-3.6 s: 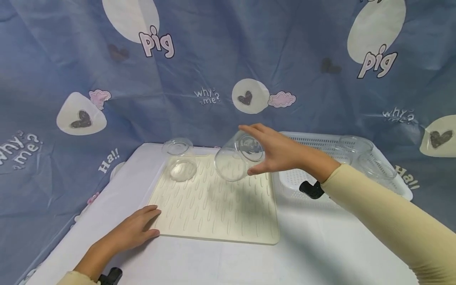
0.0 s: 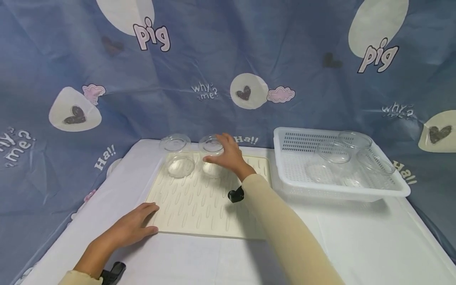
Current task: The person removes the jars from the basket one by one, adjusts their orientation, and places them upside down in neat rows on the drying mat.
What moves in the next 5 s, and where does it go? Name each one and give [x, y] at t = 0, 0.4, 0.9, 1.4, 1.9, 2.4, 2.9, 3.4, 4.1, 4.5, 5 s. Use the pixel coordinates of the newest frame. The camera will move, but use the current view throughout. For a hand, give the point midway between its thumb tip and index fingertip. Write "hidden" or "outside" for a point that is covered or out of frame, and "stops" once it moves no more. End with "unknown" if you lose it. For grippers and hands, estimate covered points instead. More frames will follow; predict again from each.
clear plastic jar: [328, 162] [328, 162] [328, 162] [328, 162] [328, 162] [326, 162] [323, 161] [317, 160] [315, 158] [315, 153] [327, 147]
right hand: [205, 146] [213, 143] [236, 144] [279, 143] [314, 146] [323, 151] [321, 152] [316, 152] [313, 149] [313, 144] [325, 144]

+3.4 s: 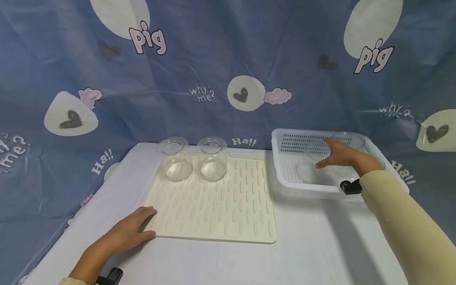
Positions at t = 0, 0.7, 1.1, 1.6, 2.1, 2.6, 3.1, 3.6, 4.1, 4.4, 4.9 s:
clear plastic jar: [315, 162] [312, 159] [312, 154] [324, 148] [330, 144] [329, 148] [306, 156] [270, 174] [255, 187] [255, 187] [242, 186]
right hand: [314, 153] [311, 150] [311, 145] [323, 145] [332, 139] [328, 140] [304, 152] [264, 171] [244, 184] [245, 184] [233, 184]

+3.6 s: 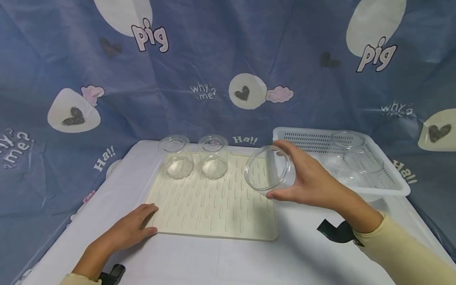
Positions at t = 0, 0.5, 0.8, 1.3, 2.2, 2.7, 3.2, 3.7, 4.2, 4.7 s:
clear plastic jar: [271, 172] [256, 185] [256, 185] [243, 184] [240, 193] [244, 201] [231, 207] [230, 207] [233, 208] [257, 200]
left hand: [154, 220] [154, 220] [170, 207] [218, 190] [232, 194] [225, 200] [202, 200] [201, 198] [202, 202] [175, 210]
right hand: [265, 169] [245, 182] [245, 182] [234, 182] [230, 192] [234, 198] [243, 208] [241, 207] [242, 210] [268, 204]

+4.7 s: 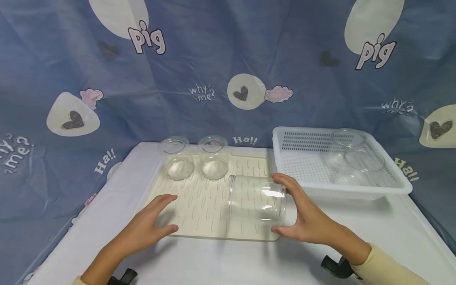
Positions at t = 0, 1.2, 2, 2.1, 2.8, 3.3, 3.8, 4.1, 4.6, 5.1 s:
clear plastic jar: [257, 199] [259, 167] [253, 153] [252, 152] [252, 155] [251, 157] stops
left hand: [174, 211] [161, 220] stops
right hand: [268, 204] [261, 163] [249, 145] [247, 144] [246, 143] [243, 146] [241, 150] [240, 150] unknown

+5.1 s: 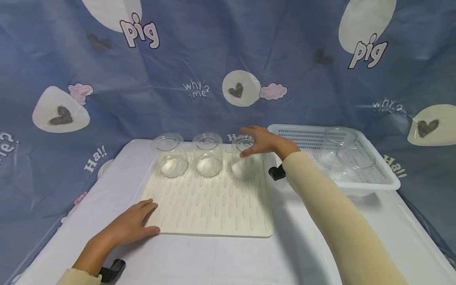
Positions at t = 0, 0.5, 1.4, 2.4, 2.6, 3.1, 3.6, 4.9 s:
clear plastic jar: [349, 166] [349, 166] [349, 166] [336, 163] [337, 163] [348, 160] [366, 157] [283, 167]
right hand: [235, 142] [253, 144] [351, 152] [343, 161] [343, 162] [352, 158] [371, 151] [285, 164]

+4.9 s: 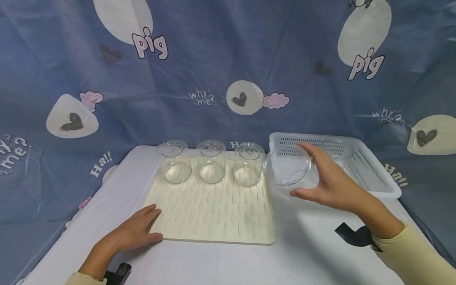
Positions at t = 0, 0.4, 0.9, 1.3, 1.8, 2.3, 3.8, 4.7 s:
clear plastic jar: [289, 169] [244, 193] [240, 198] [233, 206] [230, 214] [228, 216] [225, 213] [244, 192]
left hand: [158, 223] [158, 223] [164, 217] [197, 205] [213, 209] [213, 210] [187, 208] [139, 219]
right hand: [288, 169] [242, 190] [233, 196] [221, 204] [213, 214] [216, 215] [238, 215] [251, 193]

